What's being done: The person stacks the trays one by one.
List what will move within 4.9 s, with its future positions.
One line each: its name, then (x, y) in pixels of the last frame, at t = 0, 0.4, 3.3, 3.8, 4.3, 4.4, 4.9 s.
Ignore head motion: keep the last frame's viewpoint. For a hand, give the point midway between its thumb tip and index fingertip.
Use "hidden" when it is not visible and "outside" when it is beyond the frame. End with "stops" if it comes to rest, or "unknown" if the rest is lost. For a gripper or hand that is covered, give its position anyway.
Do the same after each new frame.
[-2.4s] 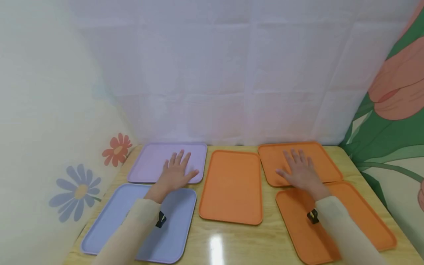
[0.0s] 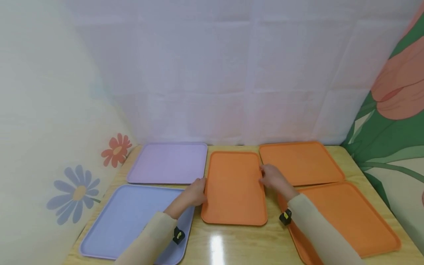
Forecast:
orange plastic tray: (339, 221) (339, 221) hidden hidden (285, 182) (280, 178) (258, 165)
left hand: (194, 188) (194, 190) (196, 190) (195, 189) (195, 188) (196, 187) (203, 177)
right hand: (246, 173) (262, 166) unknown

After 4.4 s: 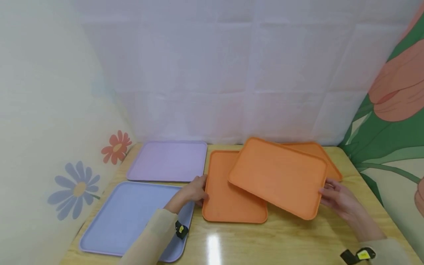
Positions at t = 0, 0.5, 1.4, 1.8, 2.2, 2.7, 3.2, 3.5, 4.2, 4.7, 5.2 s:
orange plastic tray: (280, 177) (258, 163) (240, 159) (237, 158) (237, 164) (244, 184) (240, 187) (237, 185) (237, 180) stops
left hand: (195, 185) (203, 175) (203, 166) (197, 164) (194, 166) (198, 175) (196, 176) (195, 173) stops
right hand: (304, 183) (277, 178) (256, 180) (255, 181) (266, 172) (259, 168) (254, 174) (252, 173) (251, 169) (249, 168) (247, 171)

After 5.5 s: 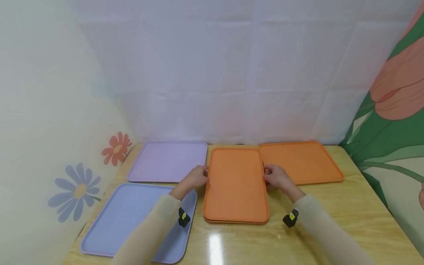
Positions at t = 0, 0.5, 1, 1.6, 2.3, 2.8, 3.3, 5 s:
left hand: (195, 173) (195, 178) (194, 180) (193, 183) (164, 182) (130, 183) (110, 190) (93, 197)
right hand: (249, 173) (248, 175) (247, 176) (249, 185) (249, 190) stops

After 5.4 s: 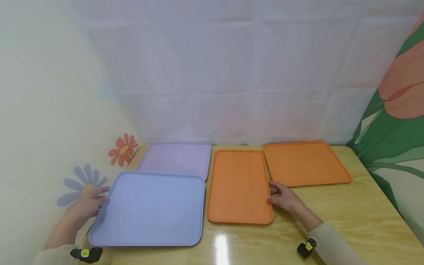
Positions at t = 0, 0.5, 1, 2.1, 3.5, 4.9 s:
blue plastic tray: (152, 208) (164, 191) (186, 179) (220, 170) (229, 164) (237, 184)
left hand: (98, 192) (107, 192) (134, 186) (171, 181) (183, 181) (193, 171)
right hand: (253, 191) (253, 191) (253, 191) (247, 179) (244, 169) (254, 172)

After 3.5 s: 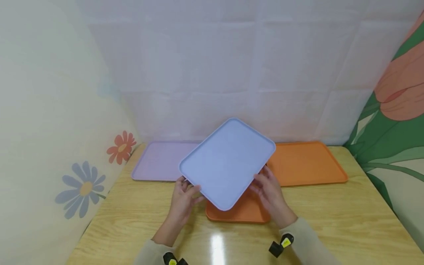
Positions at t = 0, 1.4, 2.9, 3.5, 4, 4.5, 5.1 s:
blue plastic tray: (228, 163) (236, 183) (235, 176) (238, 179) (238, 181) stops
left hand: (182, 179) (193, 170) (194, 165) (197, 169) (197, 169) (198, 172) (198, 175)
right hand: (243, 168) (253, 171) (249, 164) (250, 167) (251, 170) (252, 171) (252, 176)

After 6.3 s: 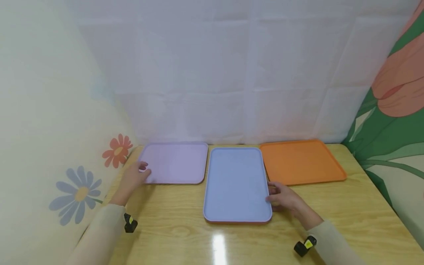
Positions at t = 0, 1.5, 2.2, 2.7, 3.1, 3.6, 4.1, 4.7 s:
lilac plastic tray: (170, 163) (169, 166) (162, 167) (166, 167) (169, 167) (187, 163) (207, 161) (224, 161)
left hand: (138, 167) (119, 178) (112, 174) unknown
right hand: (252, 191) (252, 191) (252, 191) (251, 191) (252, 191) (255, 184) (239, 181) (231, 174)

